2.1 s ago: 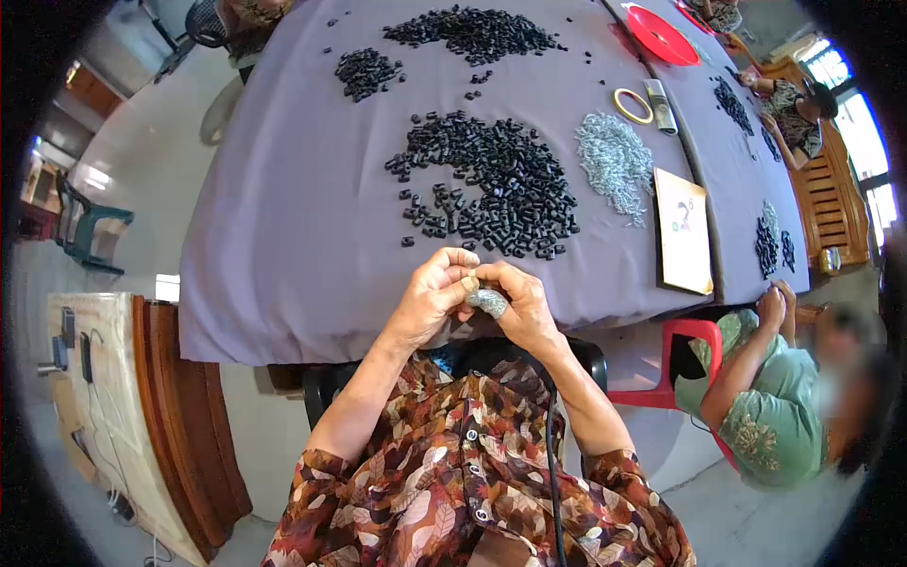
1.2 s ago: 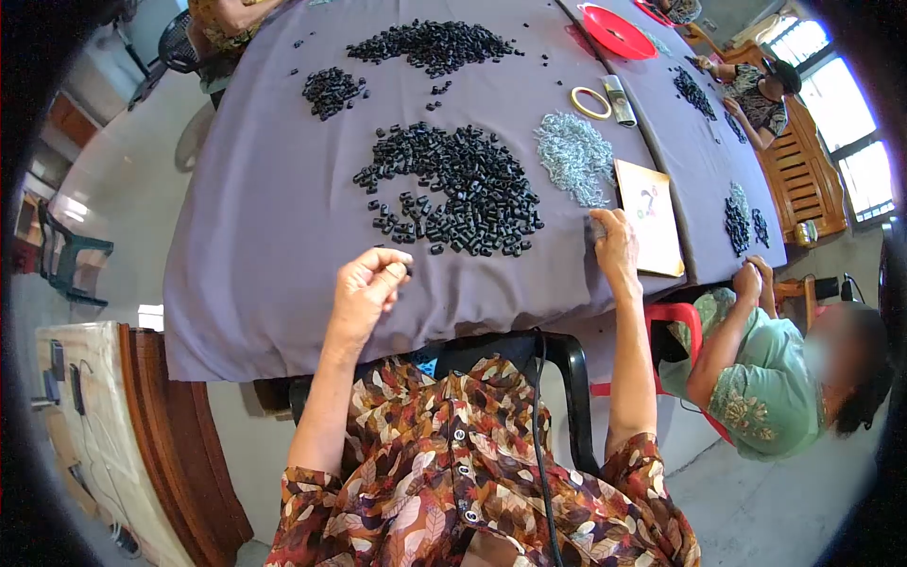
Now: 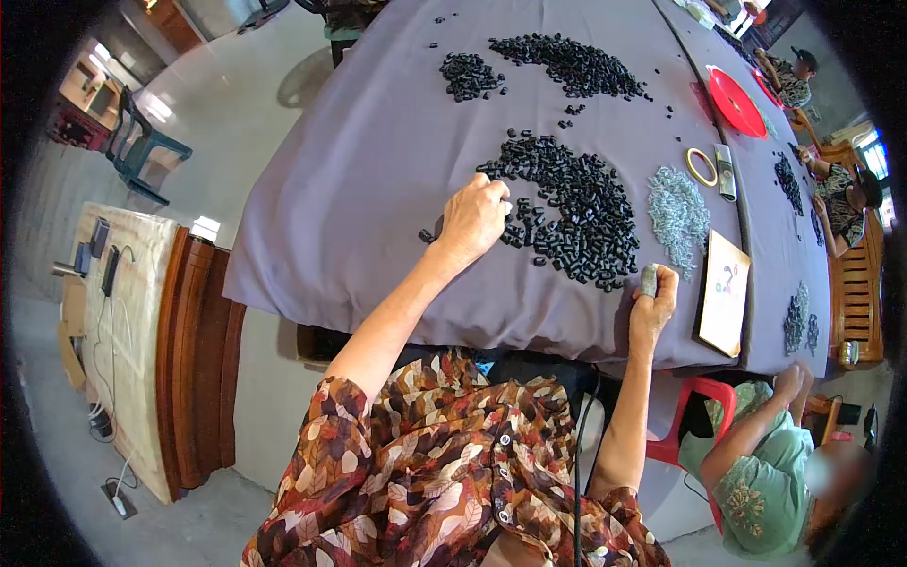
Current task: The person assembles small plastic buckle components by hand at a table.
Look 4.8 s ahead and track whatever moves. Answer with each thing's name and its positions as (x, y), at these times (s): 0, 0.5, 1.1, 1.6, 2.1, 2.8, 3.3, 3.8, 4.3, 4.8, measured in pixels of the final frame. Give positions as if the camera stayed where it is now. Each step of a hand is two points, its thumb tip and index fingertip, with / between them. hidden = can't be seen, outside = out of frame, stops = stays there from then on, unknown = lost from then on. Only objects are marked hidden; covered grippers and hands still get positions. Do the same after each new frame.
black plastic buckle shell: hidden hidden hidden hidden hidden hidden hidden hidden (510, 220) (521, 267)
left hand: (505, 204)/(503, 199) (521, 181)/(522, 174) (509, 198)/(512, 187) (531, 184)/(544, 171) (549, 195)/(552, 186) (545, 194)/(551, 187) (475, 164)/(478, 158) (493, 173)/(489, 168) (507, 216)/(518, 212) (515, 265)/(521, 259)
right hand: (649, 271)/(651, 270) (642, 274)/(647, 268) (638, 271)/(644, 266) (638, 271)/(643, 265) (637, 268)/(642, 265) (636, 272)/(641, 266) (636, 270)/(641, 264) (637, 271)/(642, 266) (634, 273)/(640, 269) (537, 291)/(542, 270)

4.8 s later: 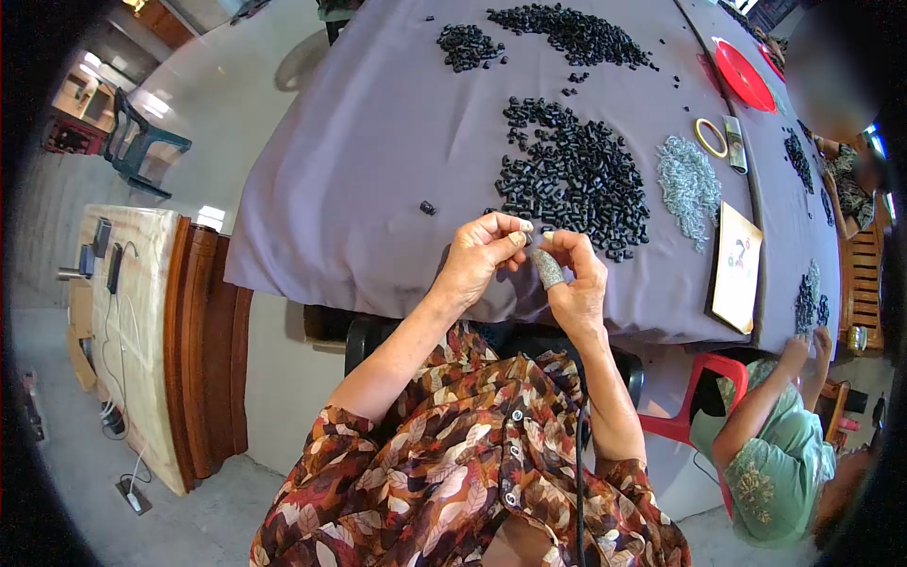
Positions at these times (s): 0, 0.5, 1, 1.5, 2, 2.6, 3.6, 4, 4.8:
black plastic buckle shell: (527, 237) (530, 245) (505, 233) (505, 231) (507, 234) (509, 236) (515, 240) (548, 245) (549, 244)
black plastic buckle insert: hidden hidden hidden hidden hidden hidden (571, 213) (558, 249) (554, 242)
left hand: (521, 234)/(527, 229) (523, 245)/(525, 244) (495, 227)/(498, 221) (494, 228)/(499, 221) (498, 229)/(502, 226) (499, 232)/(503, 229) (507, 240)/(513, 231) (540, 244)/(544, 237) (540, 243)/(543, 237)
right hand: (545, 261)/(550, 240) (536, 261)/(544, 244) (529, 254)/(536, 239) (537, 162)/(532, 153) (533, 148)/(517, 134) (575, 158)/(564, 146) (567, 220)/(572, 220) (564, 255)/(566, 248) (559, 246)/(554, 242)

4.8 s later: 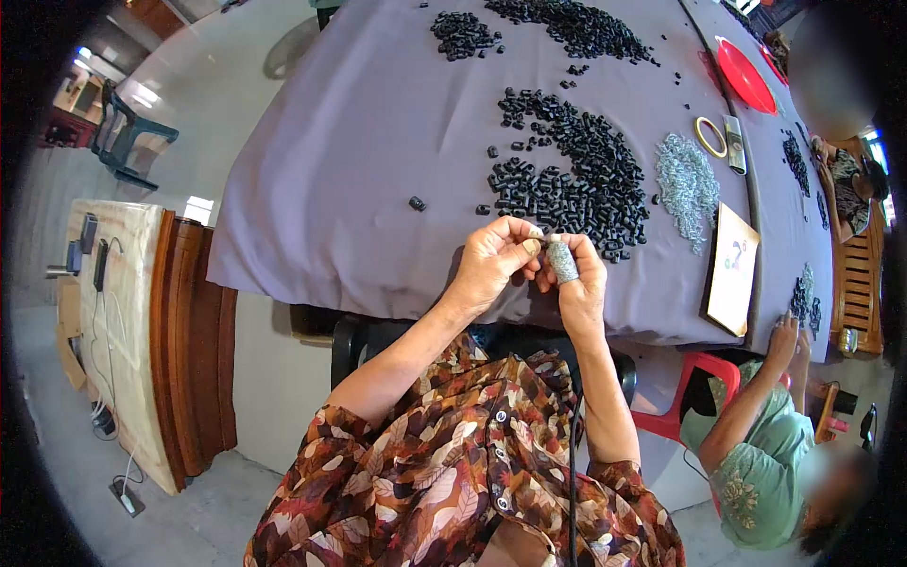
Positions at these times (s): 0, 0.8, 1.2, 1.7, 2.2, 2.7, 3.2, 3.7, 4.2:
black plastic buckle shell: (543, 244) (542, 249) (542, 265) (544, 261) (546, 261) (545, 260) (460, 223) hidden hidden
left hand: (534, 243)/(537, 237) (538, 248)/(539, 244) (539, 262)/(540, 262) (539, 261)/(542, 264) (543, 260)/(546, 244) (541, 259)/(548, 247) (460, 219)/(462, 216) (433, 206)/(431, 202) (418, 196)/(423, 187)
right hand: (553, 246)/(548, 242) (551, 254)/(551, 258) (547, 262)/(554, 270) (540, 266)/(553, 266) (535, 277)/(541, 261) (534, 273)/(538, 260) (657, 227)/(662, 214) (680, 247)/(683, 230) (685, 243)/(688, 236)

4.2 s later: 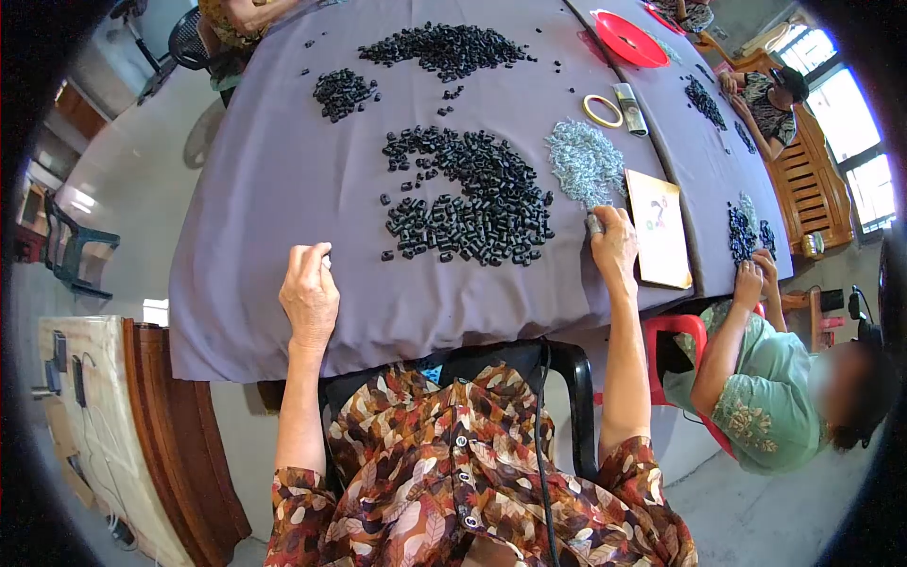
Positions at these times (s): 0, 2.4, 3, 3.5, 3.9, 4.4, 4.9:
black plastic buckle shell: hidden (330, 258) (329, 259) (332, 258) (322, 257) (464, 302) (461, 304)
left hand: (326, 260)/(327, 251) (325, 260)/(325, 251) (325, 261)/(325, 251) (327, 260)/(325, 250) (320, 256)/(318, 248) (462, 301)/(466, 294) (456, 307)/(457, 307)
right hand: (597, 222)/(598, 213) (589, 230)/(582, 218) (597, 234)/(597, 225) (586, 228)/(578, 214) (591, 232)/(586, 218) (471, 298)/(476, 289) (467, 301)/(475, 294)

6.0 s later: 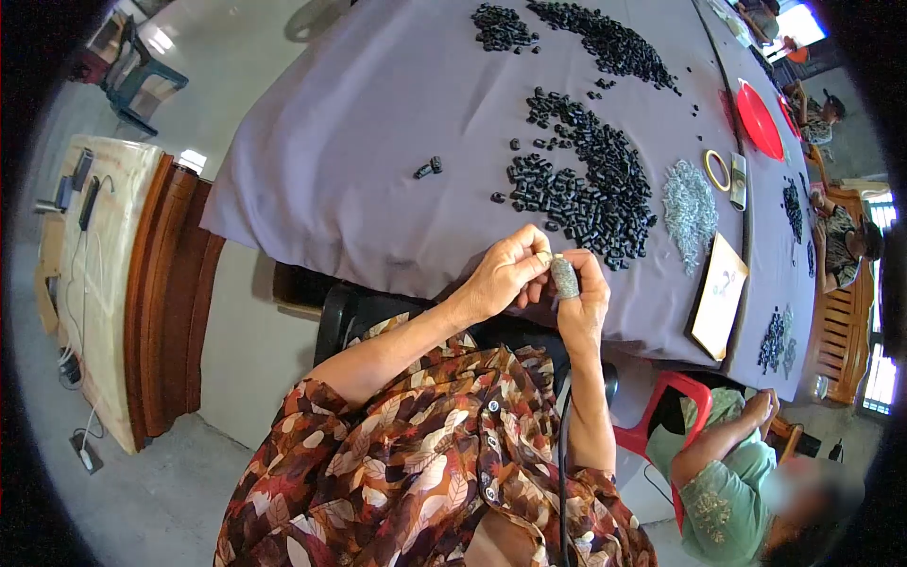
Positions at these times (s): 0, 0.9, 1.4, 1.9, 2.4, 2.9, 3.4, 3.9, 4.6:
left hand: (547, 253)/(543, 263) (547, 255)/(547, 265) (548, 252)/(549, 263) (498, 209)/(497, 199) (465, 154)/(476, 146) (500, 143)/(506, 140) (540, 242)/(549, 235) (541, 250)/(549, 246) (548, 254)/(556, 249)
right hand: (557, 265)/(557, 266) (674, 261)/(688, 255) (557, 278)/(561, 261) (585, 266)/(591, 261) (578, 260)/(585, 256) (573, 260)/(580, 256) (557, 265)/(563, 258) (558, 264)/(565, 256) (564, 262)/(568, 254)

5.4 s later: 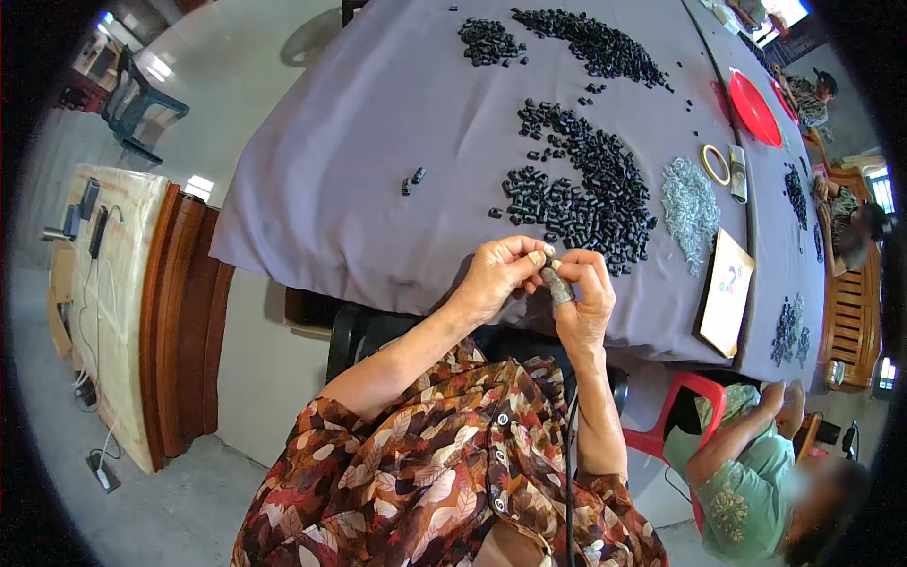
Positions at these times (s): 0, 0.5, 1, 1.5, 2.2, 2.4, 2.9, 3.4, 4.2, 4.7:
black plastic buckle insert: hidden hidden hidden (591, 225) (556, 268) (553, 266) (555, 265) (554, 265) hidden hidden
right hand: (558, 280)/(563, 271) (563, 208)/(566, 205) (558, 163)/(550, 150) (593, 233)/(588, 227) (559, 274)/(560, 264) (555, 271)/(556, 264) (559, 268)/(560, 265) (556, 272)/(557, 266) (546, 275)/(554, 284) (541, 280)/(542, 266)

